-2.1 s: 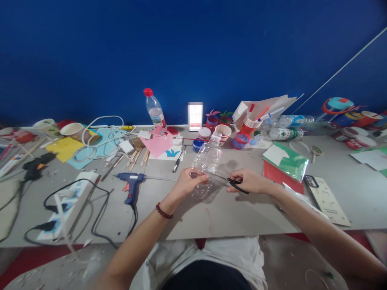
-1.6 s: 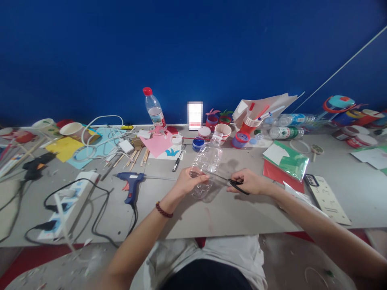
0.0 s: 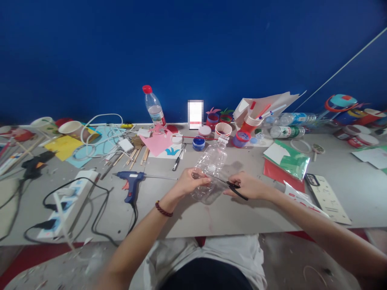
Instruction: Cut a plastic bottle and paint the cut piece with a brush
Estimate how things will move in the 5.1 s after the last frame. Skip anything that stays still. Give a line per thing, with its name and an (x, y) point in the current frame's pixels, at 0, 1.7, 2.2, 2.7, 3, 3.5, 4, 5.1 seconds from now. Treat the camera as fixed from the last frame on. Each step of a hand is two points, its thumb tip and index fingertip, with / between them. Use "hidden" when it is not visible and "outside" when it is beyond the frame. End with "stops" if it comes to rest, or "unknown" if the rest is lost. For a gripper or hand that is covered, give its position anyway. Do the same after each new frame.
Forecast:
clear empty plastic bottle without cap: (209, 168) (204, 161) (204, 153) (205, 156) (205, 157) (198, 158) (200, 155) (202, 153)
black-handled scissors: (229, 184) (226, 147) (218, 144) (217, 143) (219, 142) (215, 150) (220, 143) (234, 175)
left hand: (213, 180)/(206, 180) (205, 178)/(208, 177) (205, 168)/(202, 159) (210, 171)/(205, 166) (210, 170)/(207, 167) (192, 164)/(204, 164) (202, 168)/(203, 160) (207, 168)/(201, 162)
right hand: (222, 193)/(240, 190) (218, 151)/(209, 144) (200, 146)/(207, 137) (200, 147)/(210, 139) (200, 147)/(210, 140) (200, 159)/(205, 144) (209, 151)/(213, 146) (231, 188)/(243, 181)

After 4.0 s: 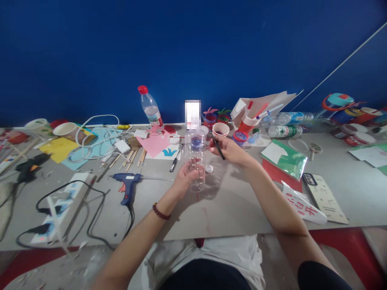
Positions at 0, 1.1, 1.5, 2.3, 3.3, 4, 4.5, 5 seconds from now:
clear empty plastic bottle without cap: (196, 156) (198, 154) (200, 154) (206, 159) (205, 158) (205, 158) (208, 156) (210, 159)
black-handled scissors: (216, 144) (231, 176) (227, 178) (221, 180) (219, 179) (219, 179) (224, 179) (225, 181)
left hand: (198, 170)/(199, 161) (204, 169)/(198, 163) (205, 173)/(197, 164) (207, 177)/(199, 165) (207, 177)/(198, 165) (207, 176)/(196, 165) (205, 177)/(200, 163) (209, 181)/(203, 172)
right hand: (205, 152)/(210, 147) (228, 190)/(240, 182) (224, 189)/(236, 184) (214, 189)/(228, 185) (215, 190)/(229, 185) (214, 190)/(230, 187) (218, 188)/(232, 187) (220, 193)/(235, 189)

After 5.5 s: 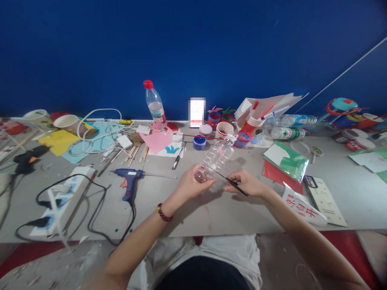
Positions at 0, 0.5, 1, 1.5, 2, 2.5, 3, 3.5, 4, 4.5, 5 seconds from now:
left hand: (214, 181)/(208, 172) (214, 181)/(208, 172) (213, 178)/(203, 167) (213, 178)/(203, 167) (213, 178)/(203, 168) (213, 178)/(201, 166) (210, 175)/(204, 166) (214, 186)/(211, 171) (216, 187)/(211, 174) (216, 187)/(211, 172) (215, 186)/(209, 170)
right hand: (221, 191)/(236, 188) (222, 191)/(237, 189) (224, 192)/(241, 190) (222, 192)/(238, 189) (219, 191)/(236, 189) (219, 190)/(238, 187) (222, 188)/(240, 188) (226, 194)/(244, 189) stops

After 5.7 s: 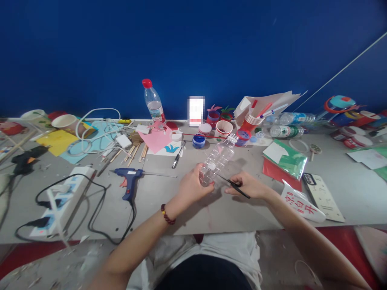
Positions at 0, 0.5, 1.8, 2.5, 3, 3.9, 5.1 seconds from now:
left hand: (213, 184)/(207, 167) (214, 183)/(208, 168) (216, 185)/(211, 168) (218, 188)/(213, 174) (218, 184)/(211, 171) (213, 178)/(205, 166) (213, 180)/(206, 168)
right hand: (223, 194)/(238, 191) (225, 193)/(240, 190) (224, 189)/(245, 186) (226, 194)/(244, 190) (225, 190)/(245, 186) (225, 188)/(243, 188) (223, 190)/(240, 189)

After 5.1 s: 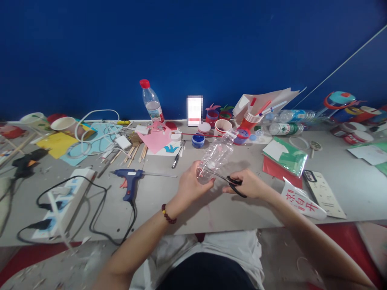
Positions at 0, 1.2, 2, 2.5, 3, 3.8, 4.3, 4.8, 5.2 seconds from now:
left hand: (213, 179)/(205, 167) (209, 177)/(202, 164) (209, 176)/(200, 162) (211, 176)/(199, 162) (209, 175)/(199, 162) (208, 176)/(199, 161) (207, 175)/(198, 161) (209, 173)/(197, 159) (211, 175)/(200, 158)
right hand: (223, 189)/(240, 188) (219, 190)/(237, 186) (219, 188)/(237, 186) (218, 190)/(236, 189) (217, 190)/(234, 190) (217, 188)/(233, 188) (216, 187)/(233, 187) (215, 186)/(232, 188) (219, 183)/(237, 183)

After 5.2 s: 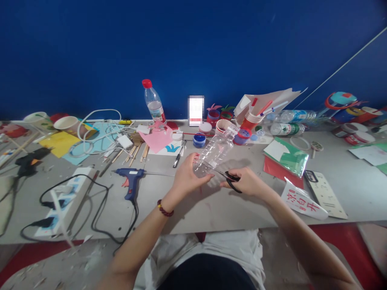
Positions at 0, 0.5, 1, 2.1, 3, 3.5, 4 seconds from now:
left hand: (212, 174)/(202, 157) (210, 178)/(205, 162) (212, 177)/(205, 164) (207, 171)/(199, 158) (208, 172)/(199, 157) (207, 170)/(197, 155) (212, 174)/(206, 165)
right hand: (220, 182)/(239, 182) (221, 185)/(237, 184) (220, 182)/(237, 183) (217, 185)/(237, 184) (216, 185)/(235, 185) (214, 184)/(232, 186) (220, 186)/(236, 185)

